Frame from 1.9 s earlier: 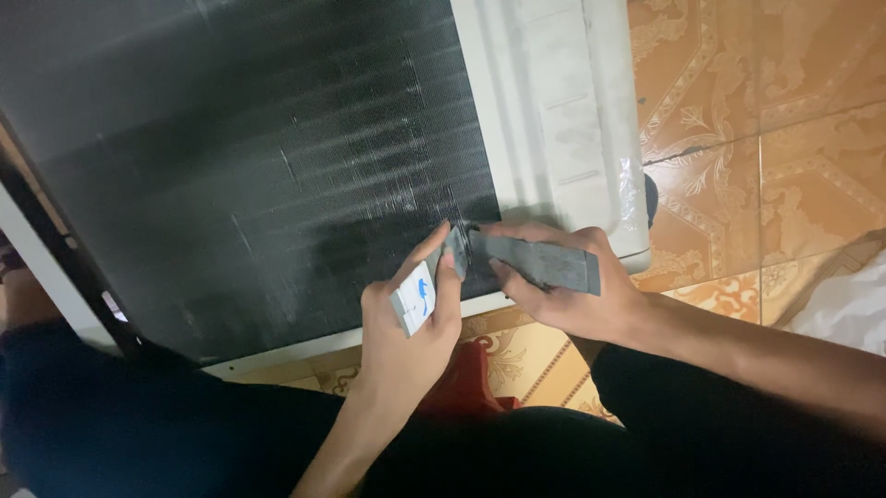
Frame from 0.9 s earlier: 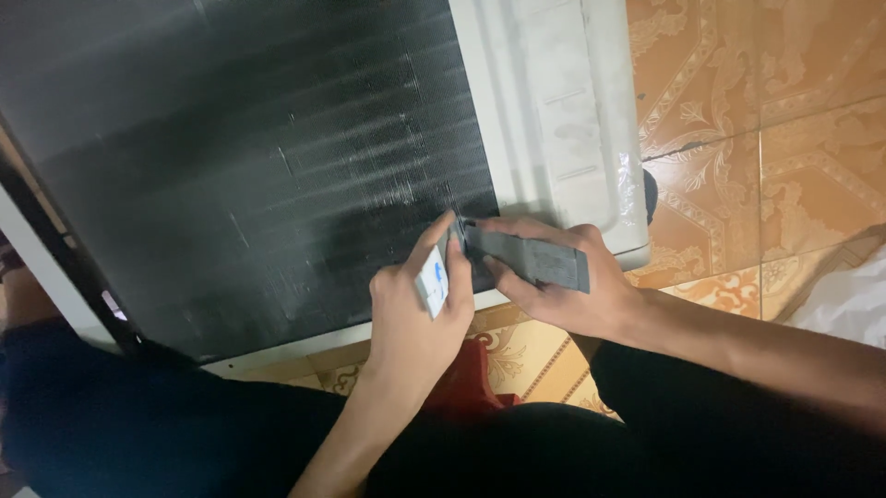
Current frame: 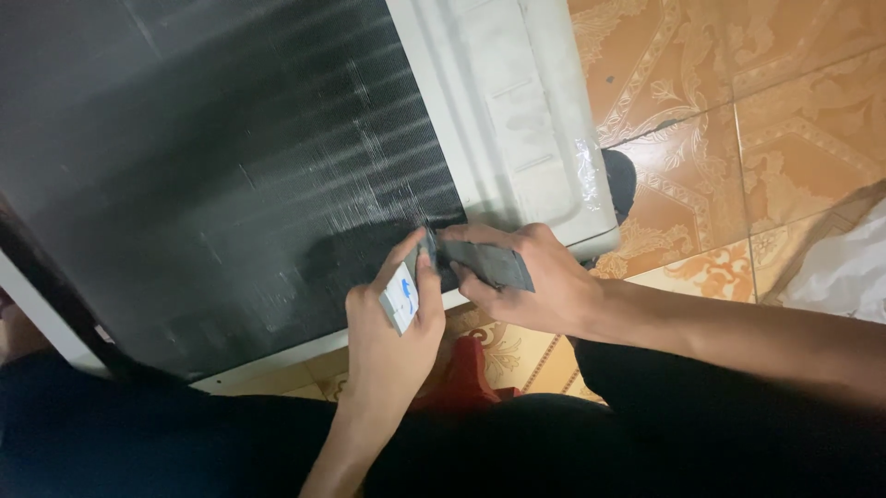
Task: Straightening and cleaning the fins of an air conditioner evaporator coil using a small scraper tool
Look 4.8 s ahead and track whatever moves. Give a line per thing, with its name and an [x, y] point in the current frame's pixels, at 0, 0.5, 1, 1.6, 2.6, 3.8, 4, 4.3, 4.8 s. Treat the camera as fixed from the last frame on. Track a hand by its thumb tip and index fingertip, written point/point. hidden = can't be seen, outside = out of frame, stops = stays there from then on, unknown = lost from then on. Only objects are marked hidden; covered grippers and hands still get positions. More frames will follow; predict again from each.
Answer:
left hand: [425, 264]/[431, 236] [425, 270]/[426, 234] [417, 261]/[417, 229] [392, 264]/[390, 236] [395, 271]/[397, 230] [417, 274]/[421, 240] stops
right hand: [463, 267]/[437, 240] [469, 270]/[443, 247] [467, 271]/[446, 239] [480, 264]/[470, 230] [466, 255]/[454, 233] [447, 262]/[417, 232] [452, 269]/[425, 240] [462, 280]/[431, 245] [464, 280]/[434, 248]

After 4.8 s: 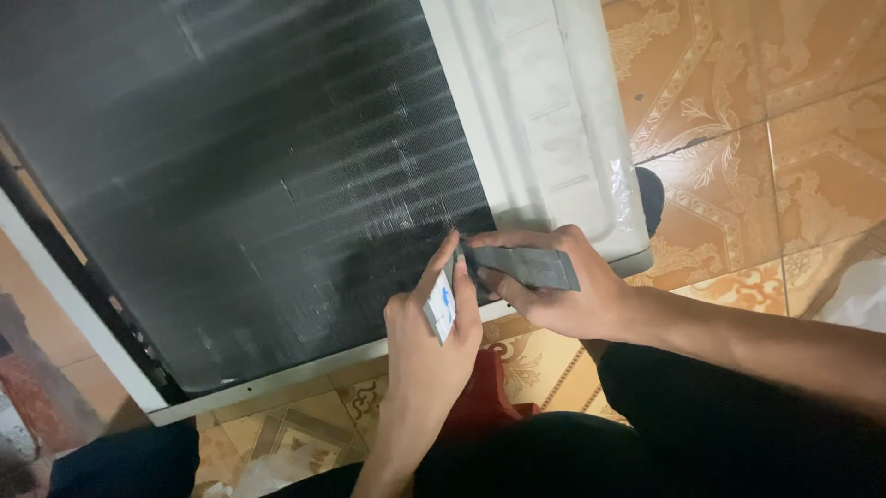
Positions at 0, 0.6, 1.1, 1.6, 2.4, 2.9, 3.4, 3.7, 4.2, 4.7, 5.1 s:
left hand: [463, 277]/[455, 241] [462, 277]/[456, 247] [468, 285]/[461, 253] [470, 289]/[464, 255] [455, 290]/[447, 254] [442, 267]/[444, 229] [430, 254]/[432, 216] [434, 249]/[434, 210] [441, 248]/[446, 212] [426, 233]/[423, 191] [436, 234]/[433, 194]
right hand: [503, 283]/[474, 249] [509, 278]/[480, 243] [507, 281]/[481, 246] [507, 284]/[479, 252] [516, 280]/[497, 243] [508, 267]/[492, 235] [496, 247]/[481, 216] [492, 248]/[479, 218] [487, 244]/[469, 208] [485, 241]/[470, 209] [480, 236]/[464, 203]

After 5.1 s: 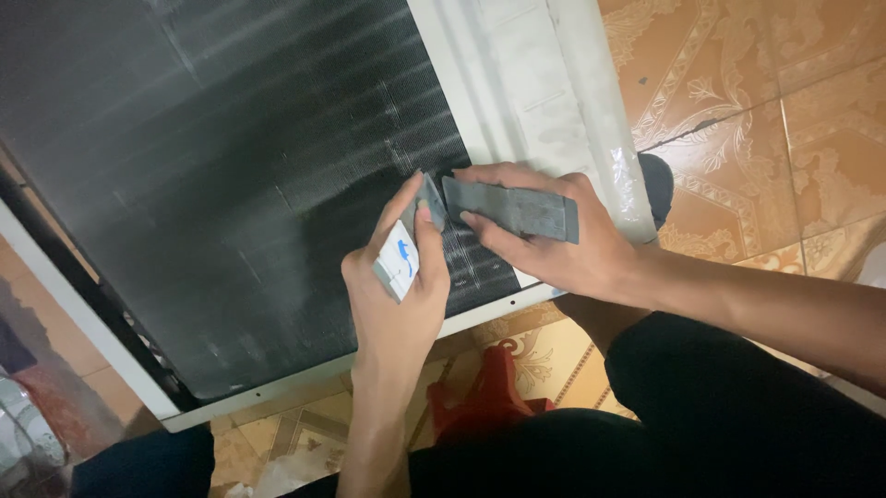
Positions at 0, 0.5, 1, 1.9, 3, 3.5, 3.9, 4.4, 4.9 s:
left hand: [428, 216]/[425, 175] [426, 217]/[428, 180] [435, 226]/[439, 197] [438, 233]/[443, 202] [427, 231]/[433, 198] [426, 232]/[427, 195] [431, 235]/[432, 196] [421, 233]/[427, 196] [411, 241]/[419, 206]
right hand: [474, 217]/[456, 184] [475, 215]/[452, 182] [470, 221]/[446, 192] [478, 214]/[455, 186] [488, 207]/[466, 180] [489, 210]/[467, 180] [483, 214]/[464, 182] [484, 228]/[460, 207] [486, 225]/[459, 206]

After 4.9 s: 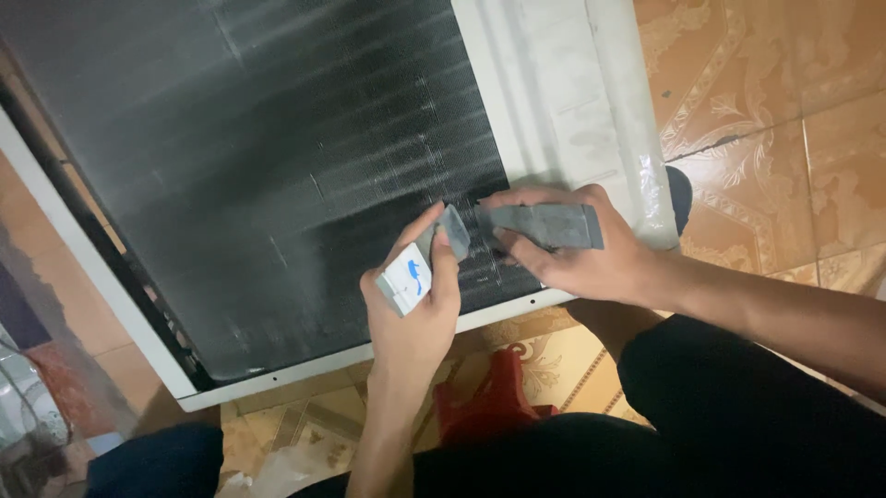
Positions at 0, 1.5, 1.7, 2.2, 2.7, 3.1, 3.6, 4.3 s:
left hand: [437, 241]/[446, 207] [470, 244]/[474, 210] [472, 243]/[476, 209] [475, 244]/[477, 214] [477, 240]/[482, 209] [475, 237]/[480, 208] [478, 238]/[485, 214] [477, 257]/[474, 226]
right hand: [510, 229]/[485, 209] [509, 240]/[481, 216] [511, 242]/[482, 218] [512, 240]/[489, 214] [513, 240]/[493, 215] [524, 232]/[502, 202] [516, 238]/[492, 214] [526, 248]/[502, 213]

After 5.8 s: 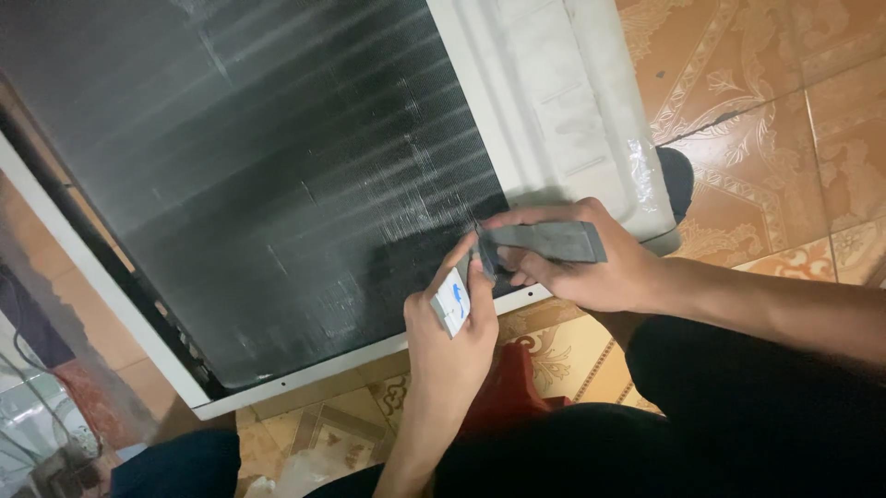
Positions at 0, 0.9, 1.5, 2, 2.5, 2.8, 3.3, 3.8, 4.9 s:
left hand: [481, 275]/[476, 242] [481, 271]/[475, 239] [481, 273]/[476, 242] [481, 275]/[473, 239] [479, 271]/[475, 237] [483, 267]/[481, 232] [443, 243]/[442, 203] [454, 231]/[458, 201] [468, 246]/[474, 215]
right hand: [524, 263]/[486, 232] [524, 268]/[497, 240] [528, 277]/[496, 245] [530, 274]/[500, 249] [528, 255]/[507, 225] [522, 246]/[504, 222] [521, 257]/[509, 226] [509, 242]/[492, 203] [498, 228]/[475, 197]

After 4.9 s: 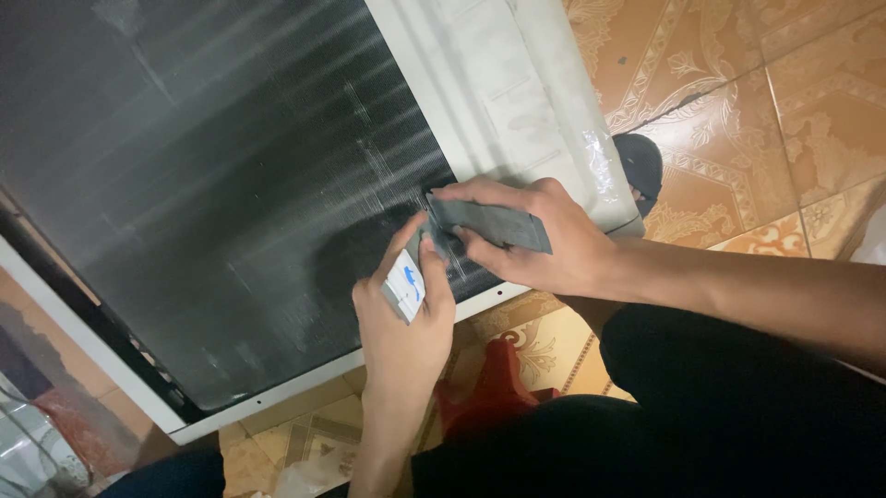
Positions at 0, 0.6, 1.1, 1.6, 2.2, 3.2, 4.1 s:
left hand: [428, 247]/[435, 216] [428, 248]/[435, 218] [428, 246]/[433, 217] [426, 246]/[433, 217] [435, 245]/[434, 221] [428, 261]/[422, 230] [433, 261]/[431, 228]
right hand: [458, 227]/[431, 198] [467, 231]/[432, 202] [470, 232]/[446, 210] [461, 235]/[440, 219] [461, 240]/[439, 224] [479, 229]/[454, 205] [473, 239]/[449, 219]

